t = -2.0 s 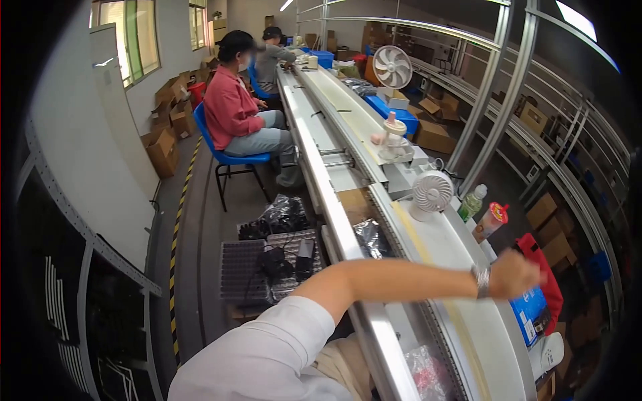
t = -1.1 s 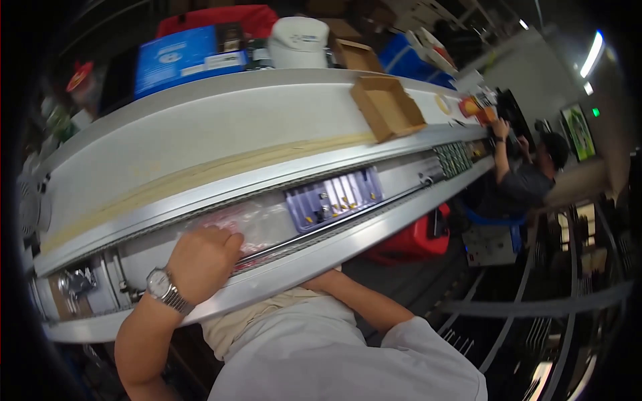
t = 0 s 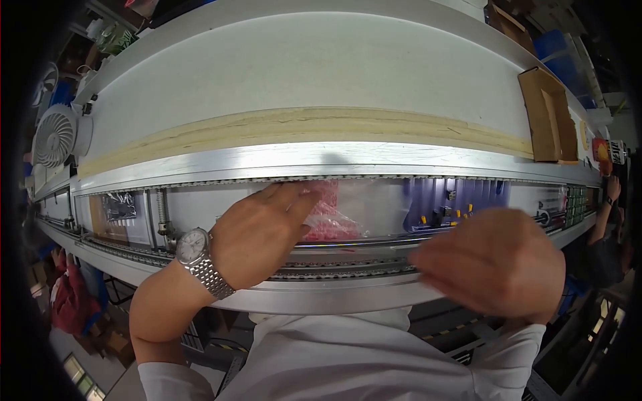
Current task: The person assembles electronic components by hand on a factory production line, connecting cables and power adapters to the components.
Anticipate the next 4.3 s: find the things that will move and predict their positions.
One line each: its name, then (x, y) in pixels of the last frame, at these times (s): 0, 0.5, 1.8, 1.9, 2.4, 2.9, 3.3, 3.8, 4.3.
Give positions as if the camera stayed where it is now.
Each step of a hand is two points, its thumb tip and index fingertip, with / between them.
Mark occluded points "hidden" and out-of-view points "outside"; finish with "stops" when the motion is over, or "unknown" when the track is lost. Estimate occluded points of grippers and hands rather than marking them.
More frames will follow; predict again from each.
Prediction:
left hand: (303, 221)/(303, 205) (353, 328)/(370, 321) (430, 245)/(443, 238) (455, 287)/(473, 280) (483, 304)/(484, 295) (420, 221)/(409, 210) (372, 215)/(355, 205) (358, 230)/(342, 222) (335, 227)/(324, 218)
right hand: (434, 274)/(426, 261) (428, 242)/(418, 227) (490, 228)/(509, 217) (483, 230)/(509, 225) (459, 277)/(477, 304) (481, 258)/(495, 302) (397, 247)/(378, 240) (408, 232)/(394, 216) (399, 244)/(389, 227)

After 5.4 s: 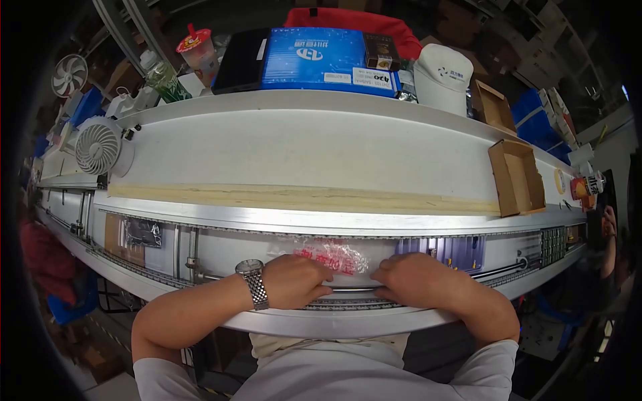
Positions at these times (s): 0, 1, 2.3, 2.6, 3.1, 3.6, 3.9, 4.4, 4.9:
left hand: (329, 289)/(322, 282) (320, 295)/(317, 283) (316, 292)/(319, 278) (316, 290)/(320, 276) (318, 290)/(322, 276) (305, 292)/(307, 280) (362, 275)/(355, 262) (371, 239)/(361, 225) (361, 263)/(356, 254)
right hand: (382, 289)/(385, 275) (375, 282)/(380, 273) (379, 281)/(383, 275) (377, 277)/(381, 271) (378, 278)/(381, 272) (369, 281)/(376, 272) (412, 278)/(407, 267) (402, 274)/(395, 269) (405, 273)/(399, 267)

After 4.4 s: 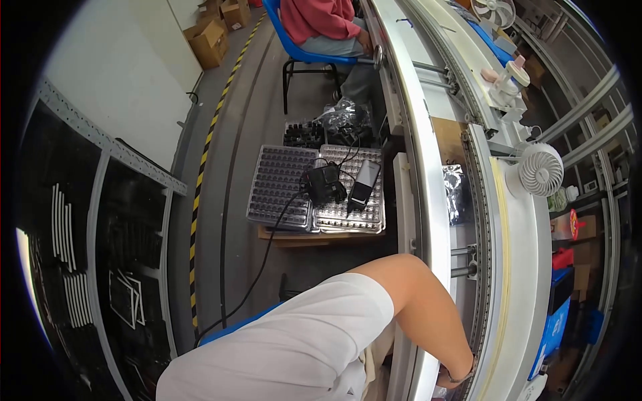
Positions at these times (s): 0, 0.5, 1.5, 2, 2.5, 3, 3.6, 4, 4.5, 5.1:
black box device with fan grille: (324, 184) (324, 184) (321, 178) (305, 195) (312, 200) (316, 206) (315, 238) (318, 242) (329, 242) (329, 272)
left hand: (451, 387)/(455, 376) (437, 387)/(441, 381) (320, 197)/(330, 164) (304, 207)/(313, 169) (299, 177)/(321, 186) (306, 190)/(320, 184) (315, 235)/(316, 183) (314, 236)/(324, 189) (311, 236)/(332, 195) (317, 255)/(338, 239)
right hand: outside outside outside outside (361, 379)/(364, 374) (355, 355)/(357, 349) (355, 350)/(355, 347) (356, 349)/(356, 346) (358, 348)/(358, 345) (358, 338)/(361, 333)

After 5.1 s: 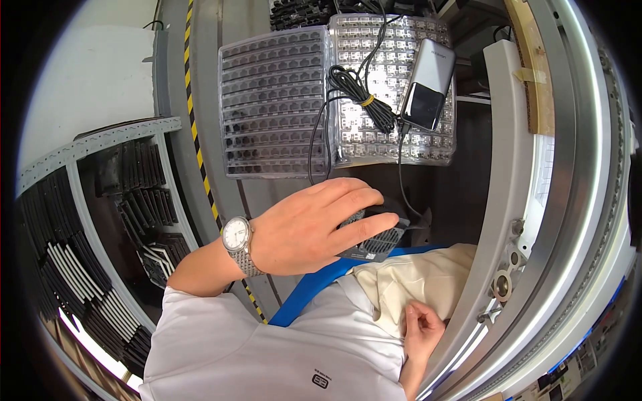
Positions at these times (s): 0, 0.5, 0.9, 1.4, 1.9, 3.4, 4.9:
black box device with fan grille: (371, 232) (319, 215) (311, 223) (319, 218) (298, 216) (282, 140) (282, 140)
silver and black power bank: (427, 85) (431, 80) (432, 126) (449, 161) (441, 151) (432, 84) (432, 84)
left hand: (352, 238)/(389, 219) (325, 225)/(349, 203) (319, 234)/(343, 218) (316, 227)/(346, 213) (285, 227)/(322, 197) (409, 4)/outside (401, 11)/(403, 0)
right hand: (408, 313)/(412, 305) (419, 105)/(463, 84) (461, 146)/(428, 113) (480, 193)/(433, 133) (436, 176)/(458, 143) (395, 258)/(401, 243) (390, 258)/(396, 241)

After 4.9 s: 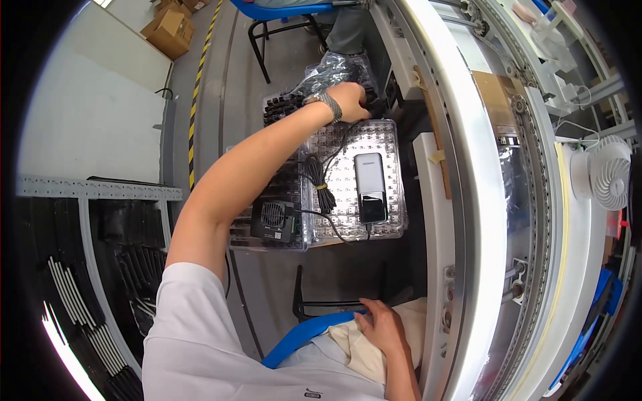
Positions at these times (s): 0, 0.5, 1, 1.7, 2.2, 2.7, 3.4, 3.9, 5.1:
small black wired device with strap: (374, 105) (334, 108) (305, 182) (358, 196) (347, 202) (335, 205) (356, 207) (350, 169) (331, 162)
left hand: (359, 112)/(362, 102) (339, 110)/(351, 96) (282, 155)/(283, 156) (320, 195)/(323, 182) (328, 192)/(328, 186) (322, 176)/(325, 173) (334, 220)/(346, 188) (323, 193)/(331, 163) (318, 132)/(316, 137)
right hand: (360, 316)/(364, 302) (360, 318)/(365, 304) (348, 281)/(356, 248) (347, 232)/(360, 211) (352, 241)/(365, 227) (343, 247)/(356, 225) (378, 251)/(388, 217) (354, 320)/(356, 306) (354, 313)/(358, 299)

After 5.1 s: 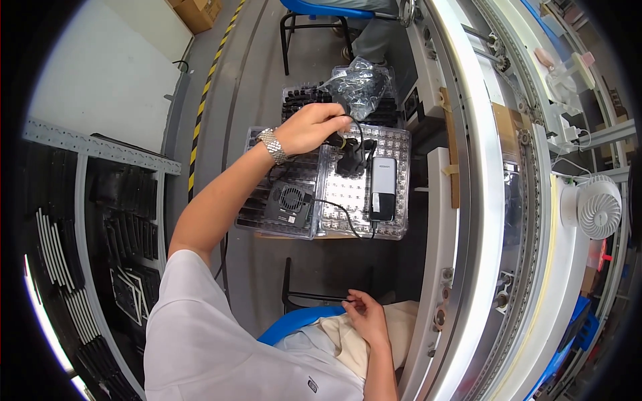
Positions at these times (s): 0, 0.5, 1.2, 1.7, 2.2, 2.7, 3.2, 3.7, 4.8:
left hand: (345, 129)/(341, 133) (350, 171)/(360, 138) (500, 387)/(522, 387) outside (431, 394)/(436, 388) (428, 395)/(430, 389) (430, 381)/(431, 368) (430, 382)/(435, 377) (430, 382)/(428, 372)
right hand: (346, 307)/(351, 294) (348, 316)/(353, 301) outside outside outside outside outside outside outside

